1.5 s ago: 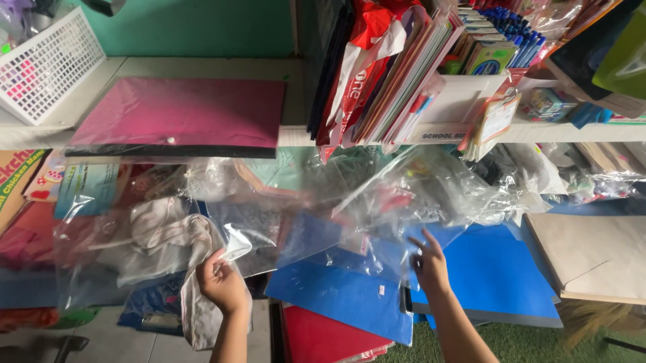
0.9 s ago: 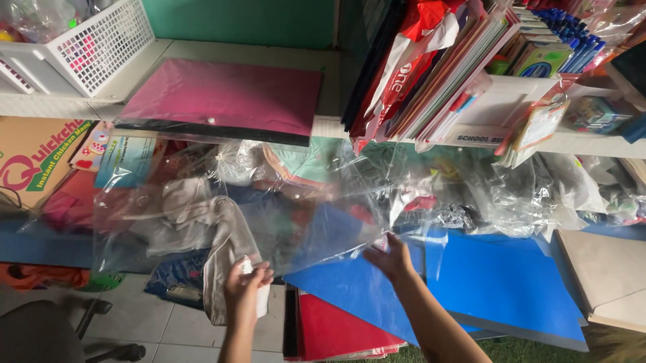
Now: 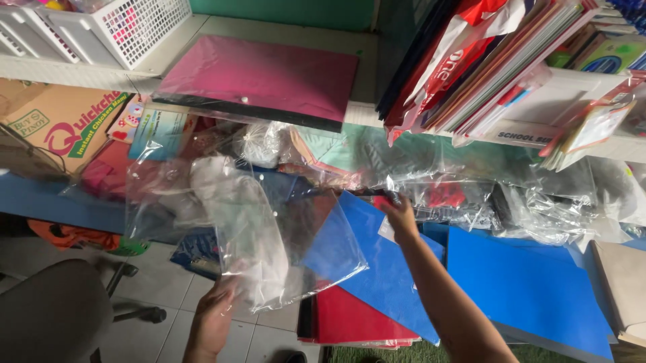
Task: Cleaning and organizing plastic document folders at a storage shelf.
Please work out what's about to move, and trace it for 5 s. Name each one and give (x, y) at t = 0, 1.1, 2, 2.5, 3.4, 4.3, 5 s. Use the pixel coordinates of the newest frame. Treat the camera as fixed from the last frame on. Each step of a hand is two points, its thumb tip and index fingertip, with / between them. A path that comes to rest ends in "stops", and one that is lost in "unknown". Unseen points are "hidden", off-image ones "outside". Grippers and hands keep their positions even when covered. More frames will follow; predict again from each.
clear plastic snap envelope: (288, 240) (341, 256) (345, 259) (346, 256) (364, 257) (360, 248) (360, 248)
white wiping cloth: (242, 227) (242, 227) (242, 227) (242, 227) (252, 228) (236, 295) (339, 289)
left hand: (228, 293)/(236, 277) (231, 268)/(264, 268) (294, 306)/(286, 289) (303, 310)/(291, 284) (255, 263)/(239, 264) (176, 243)/(190, 247) (315, 282)/(305, 259)
right hand: (380, 203)/(395, 191) (386, 254)/(382, 253) (358, 316)/(361, 341) (346, 295)/(332, 292) (380, 276)/(378, 274) (279, 311)/(283, 272) (335, 293)/(332, 262)

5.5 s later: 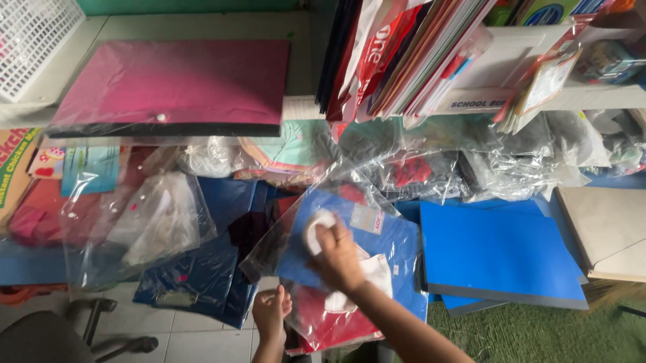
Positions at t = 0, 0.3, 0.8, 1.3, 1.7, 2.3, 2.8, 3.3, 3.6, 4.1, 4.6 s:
clear plastic snap envelope: (328, 264) (322, 266) (331, 275) (329, 271) (329, 275) (327, 267) (328, 265) (324, 265) (337, 262) (328, 260) (347, 266)
white wiping cloth: (341, 257) (346, 243) (333, 254) (288, 263) (343, 196) (339, 215) (300, 270) (369, 235) (294, 264) (377, 252) (440, 278)
left hand: (282, 287)/(279, 289) (283, 304)/(275, 315) (264, 304)/(269, 306) (241, 295)/(248, 297) (241, 297)/(248, 299) (233, 280)/(246, 269) (229, 272)/(248, 259) (242, 272)/(218, 270) (292, 310)/(296, 284) (282, 319)/(313, 295) (268, 242)/(290, 221)
right hand: (310, 257)/(321, 226) (333, 242)/(320, 227) (320, 257)/(318, 245) (271, 282)/(259, 274) (318, 196)/(314, 189) (324, 227)/(318, 218) (295, 301)/(287, 287) (355, 252)/(353, 241) (301, 282)/(297, 264) (389, 226)/(392, 225) (470, 268)/(463, 258)

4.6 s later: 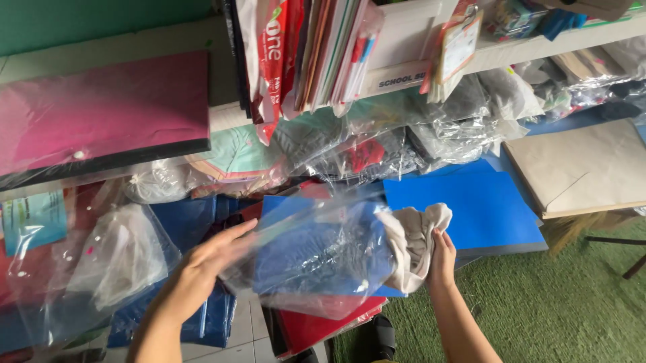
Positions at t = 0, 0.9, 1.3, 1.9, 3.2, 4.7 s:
clear plastic snap envelope: (313, 252) (342, 263) (334, 262) (322, 259) (322, 243) (376, 206)
white wiping cloth: (412, 244) (312, 282) (339, 223) (319, 240) (283, 263) (390, 259)
left hand: (228, 247)/(248, 223) (266, 286)/(284, 283) (255, 283)/(268, 276) (243, 283)/(257, 271) (242, 266)/(266, 252) (354, 254)/(372, 237)
right hand: (439, 228)/(431, 221) (303, 273)/(296, 266) (330, 239)/(330, 229) (320, 247)/(321, 239) (265, 286)/(257, 267) (399, 284)/(393, 265)

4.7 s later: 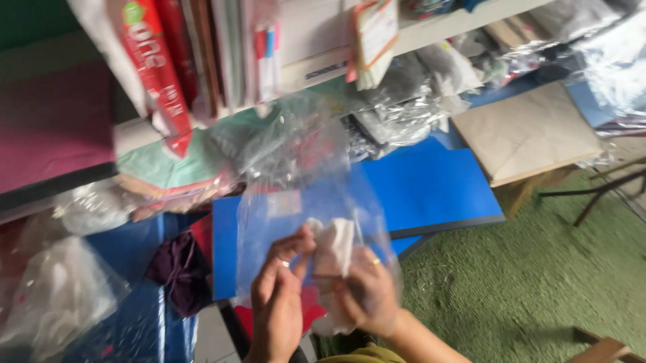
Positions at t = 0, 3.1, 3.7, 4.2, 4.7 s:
clear plastic snap envelope: (308, 212) (259, 244) (277, 246) (298, 250) (301, 247)
white wiping cloth: (333, 262) (349, 186) (392, 227) (284, 227) (282, 268)
left hand: (279, 270)/(303, 247) outside/(199, 315) (223, 253)/(231, 237) (220, 263)/(237, 248) (225, 263)/(243, 253)
right hand: (345, 287)/(336, 269) (366, 193)/(359, 189) (423, 217)/(405, 207) (287, 237)/(275, 217) (254, 285)/(249, 248)

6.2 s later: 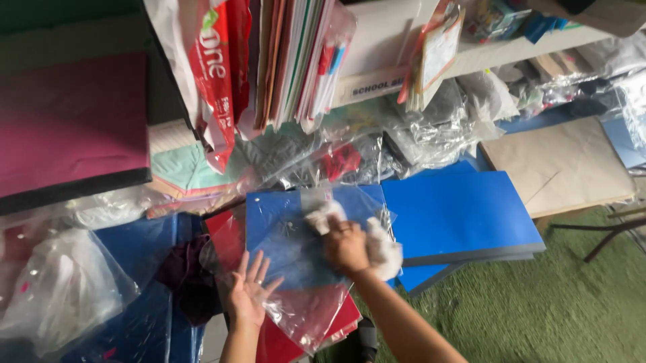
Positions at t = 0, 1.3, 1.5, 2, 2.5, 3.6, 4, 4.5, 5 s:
clear plastic snap envelope: (308, 257) (333, 273) (342, 266) (316, 254) (315, 250) (307, 246) (310, 257) (305, 248) (307, 251)
white wiping cloth: (358, 234) (277, 219) stops
blue folder with black spine: (459, 217) (459, 217) (459, 217) (459, 217) (462, 205) (476, 190) (528, 232) (407, 302) (385, 309)
left hand: (230, 268)/(247, 249) (392, 232)/(421, 211) (375, 284)/(371, 244) (347, 299)/(338, 258) (334, 288)/(326, 265) (332, 291)/(331, 286) (327, 278)/(334, 263) (336, 276)/(343, 260) (341, 284)/(347, 268)
right hand: (329, 239)/(328, 218) (362, 294)/(355, 287) (368, 293)/(362, 281) (468, 249)/(470, 247) (485, 219)/(482, 222) (479, 192)/(504, 192) (539, 248)/(563, 238) (432, 304)/(441, 294) (414, 308)/(419, 299)

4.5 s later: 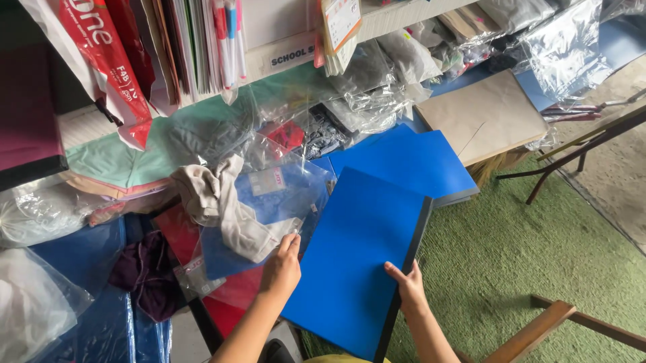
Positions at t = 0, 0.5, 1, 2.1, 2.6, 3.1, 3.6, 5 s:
clear plastic snap envelope: (257, 232) (261, 235) (255, 244) (264, 247) (254, 231) (250, 253) (239, 260) (241, 264)
blue folder with black spine: (358, 262) (338, 270) (327, 269) (298, 267) (295, 266) (270, 299) (265, 310) (258, 322)
left hand: (293, 254)/(297, 237) (299, 261)/(304, 244) (303, 276)/(305, 249) (263, 310)/(258, 302) (239, 301)/(241, 293) (205, 318)/(207, 312) (195, 328)/(197, 323) (200, 338)/(196, 331)
right hand: (387, 262)/(395, 253) (373, 270)/(378, 262) (361, 260)/(366, 252) (355, 265)/(359, 256) (345, 271)/(350, 264) (355, 250)/(358, 263) (310, 219)/(301, 214) (325, 233)/(325, 233)

